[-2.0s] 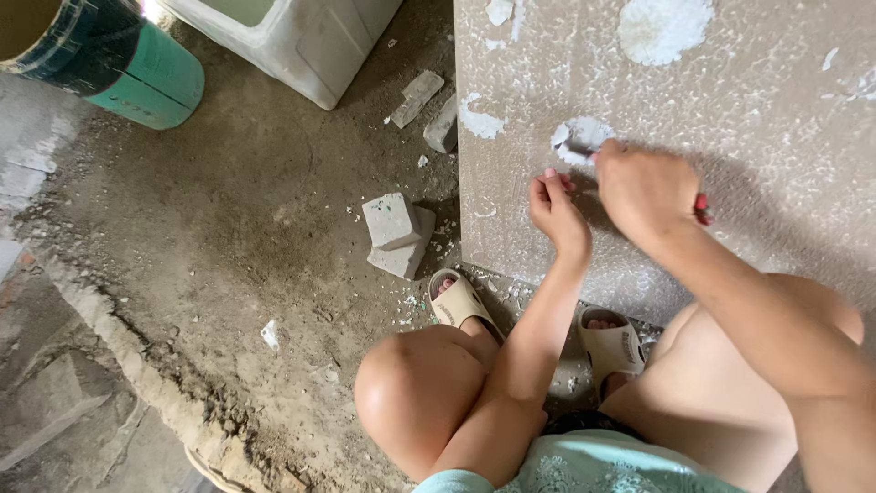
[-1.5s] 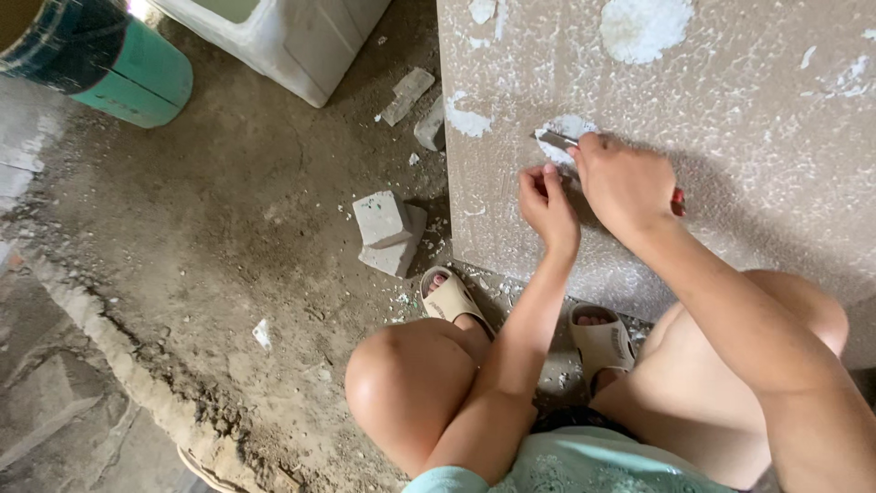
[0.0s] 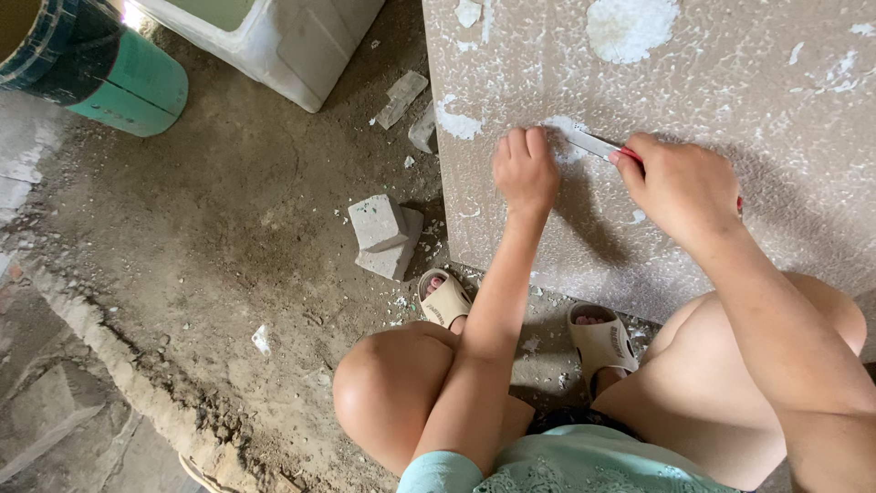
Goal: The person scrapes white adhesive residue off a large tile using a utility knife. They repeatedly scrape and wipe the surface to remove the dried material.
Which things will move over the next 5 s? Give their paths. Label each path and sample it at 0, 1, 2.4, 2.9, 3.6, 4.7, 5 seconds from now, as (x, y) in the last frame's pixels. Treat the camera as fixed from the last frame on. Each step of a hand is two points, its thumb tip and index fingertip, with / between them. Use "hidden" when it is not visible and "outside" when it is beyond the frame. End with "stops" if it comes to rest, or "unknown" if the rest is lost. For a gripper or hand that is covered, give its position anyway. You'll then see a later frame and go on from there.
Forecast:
red utility knife: (649, 164) (660, 182) (645, 169) (673, 159) (683, 170) (660, 184) (643, 184)
left hand: (538, 134)/(533, 139) (601, 184)/(585, 143) (598, 179)/(593, 136) (590, 135)/(562, 143) (453, 172)/(466, 176) (542, 173)/(539, 180) (538, 170)/(536, 177)
right hand: (617, 157)/(633, 165) (621, 155)/(643, 169) (606, 151)/(623, 168) (644, 139)/(666, 158) (634, 156)/(664, 171) (614, 161)/(633, 175) (606, 159)/(622, 172)

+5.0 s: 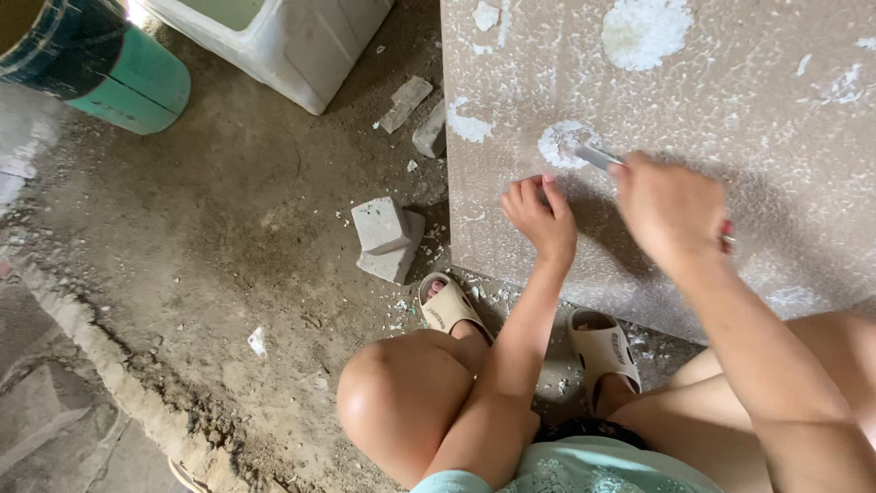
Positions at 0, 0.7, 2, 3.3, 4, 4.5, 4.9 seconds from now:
red utility knife: (654, 193) (641, 192) (603, 214) (600, 210) (629, 201) (641, 226) (614, 207)
left hand: (549, 177)/(546, 183) (559, 180)/(548, 176) (567, 182)/(570, 189) (567, 177)/(573, 185) (566, 141)/(557, 153) (440, 150)/(432, 147) (451, 159)/(431, 162)
right hand: (619, 167)/(633, 181) (612, 170)/(628, 183) (582, 192)/(593, 203) (580, 187)/(590, 199) (621, 179)/(625, 192) (620, 204)/(627, 217) (598, 189)/(610, 204)

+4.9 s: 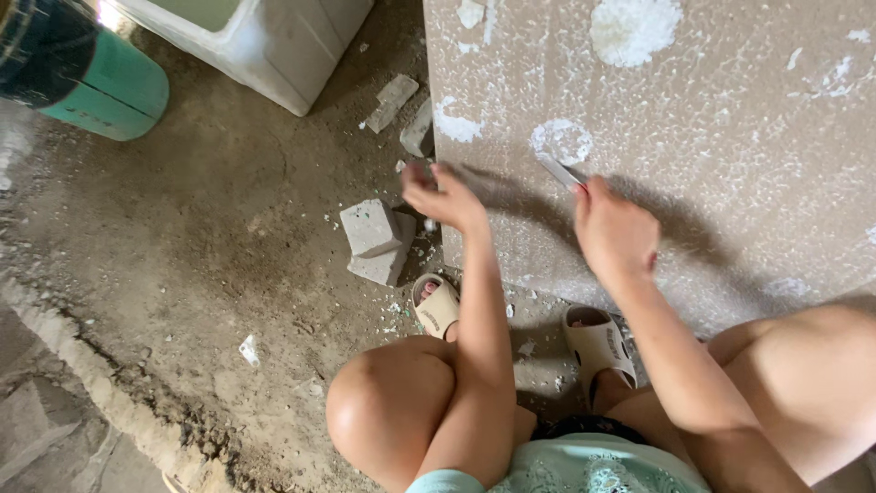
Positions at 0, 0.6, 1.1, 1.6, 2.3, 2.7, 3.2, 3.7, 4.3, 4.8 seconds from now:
red utility knife: (597, 205) (611, 196) (657, 193) (640, 215) (631, 168) (645, 166) (614, 151) (620, 127) (608, 139) (659, 115)
left hand: (432, 162)/(413, 165) (538, 168)/(532, 174) (592, 155)/(572, 165) (480, 136)/(481, 137) (505, 152)/(496, 142) (511, 152)/(496, 136) (523, 155)/(505, 136) (509, 160)/(495, 144) (510, 164)/(493, 146) (617, 181)/(587, 136)
right hand: (580, 188)/(593, 202) (590, 171)/(604, 187) (641, 171)/(649, 185) (616, 193)/(628, 208) (591, 146)/(613, 163) (598, 146)/(619, 161) (570, 134)/(594, 150) (593, 130)/(601, 137) (582, 142)/(591, 148) (609, 99)/(637, 109)

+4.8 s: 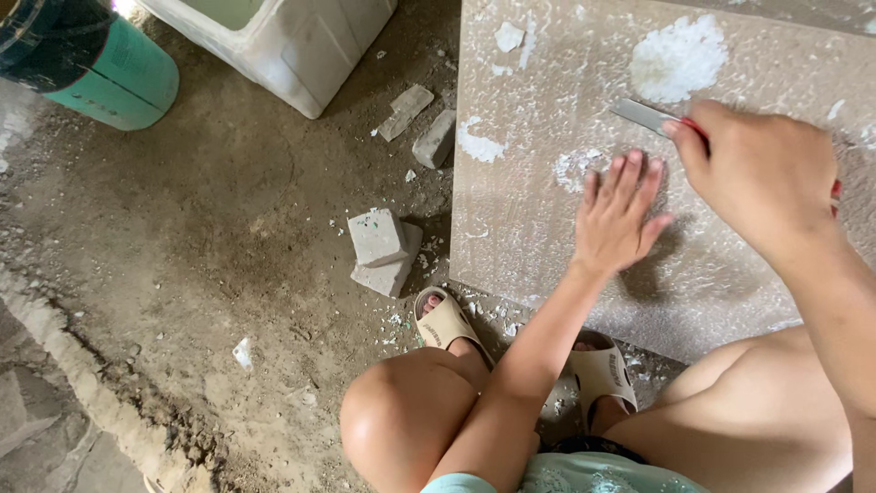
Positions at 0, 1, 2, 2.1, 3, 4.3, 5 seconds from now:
red utility knife: (721, 149) (730, 171) (731, 225) (710, 224) (699, 207) (653, 225) (649, 220)
left hand: (656, 209)/(631, 161) (648, 217)/(613, 171) (510, 178)/(494, 174) (528, 183)/(508, 172) (618, 221)/(578, 190) (610, 224)/(577, 186) (601, 205)/(582, 169)
right hand: (670, 128)/(696, 141) (701, 161)/(718, 170) (679, 200)/(700, 221) (662, 202)/(682, 217) (676, 198)/(680, 200) (616, 206)/(630, 216) (609, 192)/(624, 203)

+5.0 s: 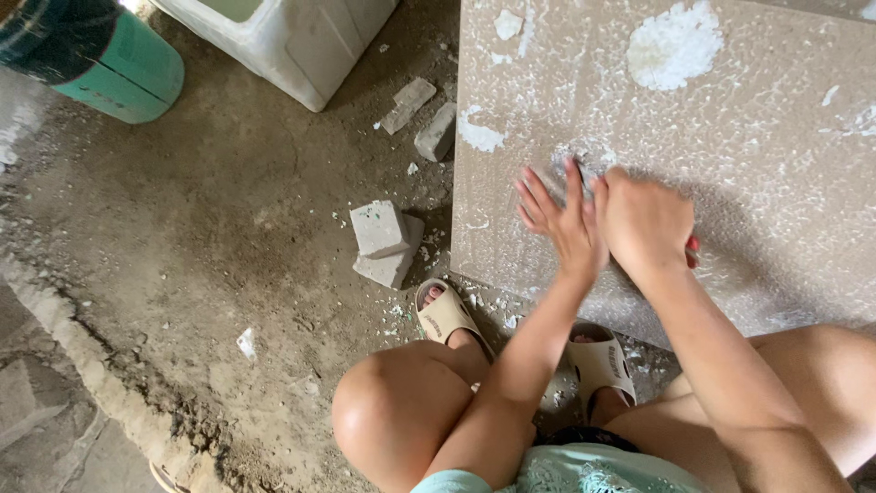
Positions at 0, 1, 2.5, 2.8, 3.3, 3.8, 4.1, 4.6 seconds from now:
red utility knife: (635, 208) (633, 198) (678, 172) (684, 174) (681, 182) (676, 187) (716, 160) (755, 144)
left hand: (589, 194)/(570, 159) (592, 183)/(563, 148) (568, 159)/(574, 146) (628, 206)/(634, 204) (614, 173)/(601, 170) (540, 166)/(533, 164) (614, 207)/(606, 185) (603, 142)/(593, 131)
right hand: (596, 181)/(611, 192) (602, 172)/(614, 184) (657, 157)/(670, 173) (662, 158)/(677, 175) (661, 167)/(672, 179) (654, 173)/(667, 187) (704, 156)/(717, 160) (727, 120)/(739, 144)

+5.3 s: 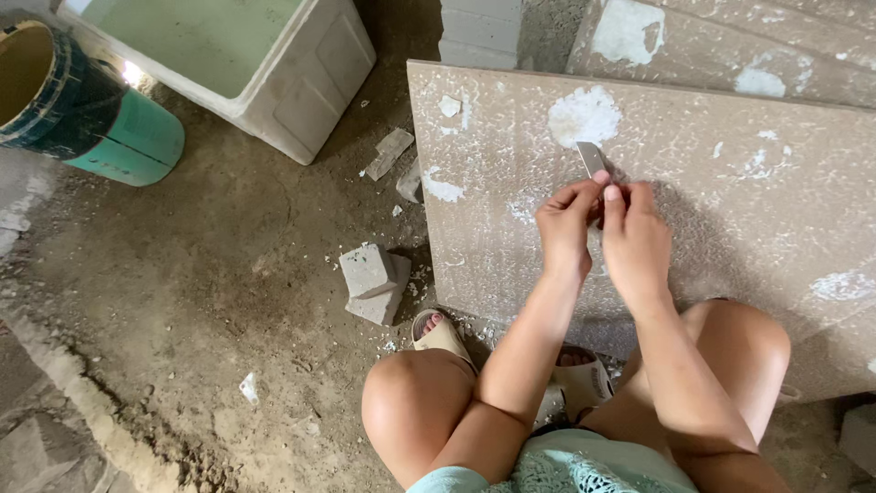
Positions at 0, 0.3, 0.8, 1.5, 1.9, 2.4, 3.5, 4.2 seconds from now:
red utility knife: (610, 205) (590, 215) (583, 213) (587, 209) (590, 210) (595, 216) (604, 204) (668, 175)
left hand: (600, 179)/(603, 182) (586, 175)/(587, 184) (587, 176)/(589, 188) (586, 170)/(587, 186) (587, 173)/(586, 190) (595, 174)/(596, 190) (600, 162)/(604, 174) (555, 158)/(546, 150)
right hand: (611, 194)/(616, 200) (593, 221)/(580, 222) (580, 219)/(574, 205) (583, 221)/(572, 213) (587, 219)/(574, 223) (595, 220)/(581, 219) (606, 208)/(598, 216) (644, 170)/(662, 187)

